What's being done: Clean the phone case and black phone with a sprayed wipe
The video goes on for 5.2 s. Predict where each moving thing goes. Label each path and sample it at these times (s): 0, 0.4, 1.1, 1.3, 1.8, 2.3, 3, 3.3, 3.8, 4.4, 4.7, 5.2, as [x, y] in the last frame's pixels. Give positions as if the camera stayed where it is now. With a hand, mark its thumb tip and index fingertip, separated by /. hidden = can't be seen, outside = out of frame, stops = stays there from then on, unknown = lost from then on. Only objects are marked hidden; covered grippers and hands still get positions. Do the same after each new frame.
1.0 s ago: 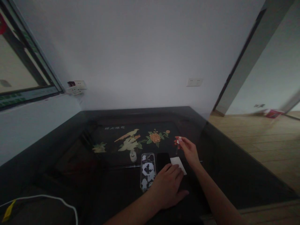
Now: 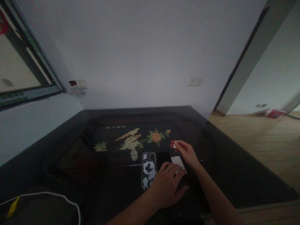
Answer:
white spray nozzle cap: [175, 146] [175, 145] [134, 141] [133, 143] [131, 149] stops
left hand: [188, 189]/[187, 174] [137, 147]/[136, 142] [135, 158]/[133, 150] [134, 157]/[134, 146] [133, 156]/[133, 152] [133, 158]/[132, 155] [133, 157]/[133, 153] stops
right hand: [175, 143]/[172, 143] [176, 142]/[172, 142] [133, 141]/[131, 140] [131, 145]/[128, 144] [129, 151]/[128, 149] [129, 153]/[133, 151] [130, 154]/[130, 147] [133, 152]/[130, 147] [133, 152]/[130, 146] [133, 152]/[131, 146] [133, 152]/[131, 145] [133, 151]/[132, 148]

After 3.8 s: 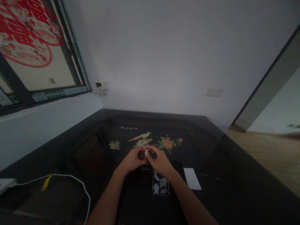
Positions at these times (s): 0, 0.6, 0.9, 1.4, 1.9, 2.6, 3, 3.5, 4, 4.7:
white folded wipe: [192, 179] [192, 179] [192, 179] [192, 179] [192, 179] [192, 179] [192, 179] [192, 180] [194, 172] [180, 153]
left hand: [147, 160]/[146, 156] [147, 159]/[146, 156] [147, 159]/[145, 156] [147, 159]/[145, 157] [149, 162]/[146, 152] [158, 177]/[151, 183] [156, 171]/[151, 176] [157, 173]/[153, 181] [161, 178]/[157, 180] [165, 165]/[162, 171]
right hand: [148, 155]/[145, 148] [147, 155]/[146, 148] [147, 155]/[146, 148] [148, 154]/[146, 150] [148, 153]/[147, 148] [187, 160]/[185, 159] [189, 168]/[190, 167] [190, 169]/[189, 170] [196, 163]/[195, 164] [184, 155]/[180, 151]

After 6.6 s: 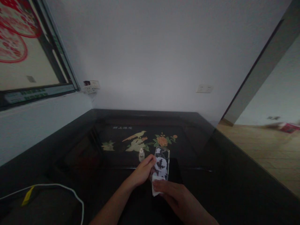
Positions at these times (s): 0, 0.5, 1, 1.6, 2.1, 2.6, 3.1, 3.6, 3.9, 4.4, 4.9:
clear patterned phone case: [161, 167] [162, 172] [162, 168] [157, 168] [159, 172] [162, 177] [162, 168] [160, 171] [160, 173] [159, 171] [160, 170]
white folded wipe: [157, 185] [169, 150] [158, 183] [175, 183] [182, 169] [177, 157] [155, 179] [158, 197] [181, 149] [161, 168] [150, 199]
left hand: [158, 159]/[155, 164] [160, 162]/[158, 167] [158, 160]/[156, 166] [160, 160]/[163, 164] [159, 162]/[168, 171] [156, 156]/[173, 175] [155, 154]/[170, 170] [154, 154]/[169, 166] [154, 154]/[172, 169] [154, 155]/[168, 163] [153, 154]/[169, 167]
right hand: [162, 197]/[152, 189] [174, 157]/[169, 150] [162, 196]/[152, 188] [180, 175]/[174, 178] [183, 165]/[182, 170] [179, 162]/[176, 157] [157, 189]/[148, 185] [162, 188]/[157, 187] [186, 149]/[182, 143] [166, 178]/[156, 167] [156, 214]/[143, 202]

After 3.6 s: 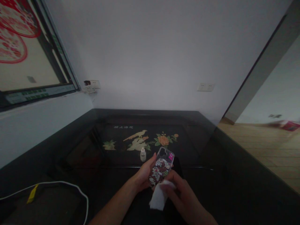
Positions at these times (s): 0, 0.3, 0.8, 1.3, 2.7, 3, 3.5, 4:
white folded wipe: [160, 196] [183, 148] [163, 167] [152, 198] [186, 164] [181, 154] stops
left hand: [155, 153]/[170, 165] [155, 153]/[173, 168] [155, 154]/[169, 162] [154, 153]/[171, 166] [167, 166]/[155, 150] [165, 169]/[155, 150] [163, 170]/[152, 155] [164, 170]/[151, 155]
right hand: [163, 186]/[159, 185] [188, 148]/[183, 142] [167, 177]/[157, 165] [159, 212]/[145, 200] [190, 158]/[183, 158] [184, 149]/[178, 148] [183, 152]/[177, 152] [184, 151]/[179, 152]

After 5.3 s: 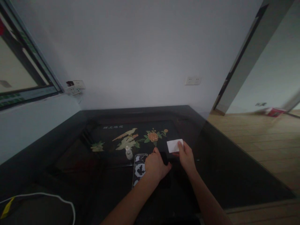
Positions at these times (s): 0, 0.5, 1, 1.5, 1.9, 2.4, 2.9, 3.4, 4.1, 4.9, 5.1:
black phone: [164, 167] [157, 167] [151, 161] [157, 163] [154, 159] [155, 161] [155, 163] [153, 160] [146, 166] [149, 165] [150, 158]
white folded wipe: [175, 146] [174, 146] [172, 147] [163, 146] [152, 170] [171, 150] [155, 153] [151, 191] [177, 155] [147, 157] [141, 176]
left hand: [169, 163]/[158, 154] [166, 159]/[160, 155] [151, 144]/[160, 152] [151, 148]/[165, 153] [146, 146]/[161, 149] [148, 146]/[163, 150] [150, 147]/[163, 149] [146, 146]/[160, 147] [149, 147]/[154, 152] [147, 145]/[158, 147] [145, 145]/[160, 148]
right hand: [178, 141]/[175, 143] [177, 141]/[174, 144] [175, 142]/[172, 144] [168, 151]/[162, 143] [162, 178]/[148, 170] [174, 151]/[171, 148] [162, 162]/[152, 153] [163, 201]/[149, 194] [182, 155]/[179, 153] [155, 157]/[145, 149] [152, 176]/[137, 169]

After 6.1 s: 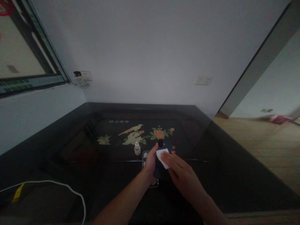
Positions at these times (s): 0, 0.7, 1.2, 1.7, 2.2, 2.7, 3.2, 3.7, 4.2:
white folded wipe: [163, 157] [186, 138] [167, 155] [166, 198] [178, 161] [170, 172] [182, 171] [166, 170] [177, 179]
left hand: [158, 143]/[172, 147] [160, 144]/[175, 148] [157, 143]/[170, 145] [156, 142]/[167, 145] [163, 144]/[167, 147] [155, 141]/[161, 148] [155, 141]/[159, 147] [156, 141]/[160, 148] [153, 140]/[158, 145]
right hand: [171, 167]/[158, 157] [188, 139]/[185, 135] [175, 163]/[162, 153] [173, 201]/[163, 191] [183, 171]/[177, 157] [179, 182]/[168, 172] [190, 183]/[181, 169] [176, 179]/[165, 169] [188, 191]/[176, 177]

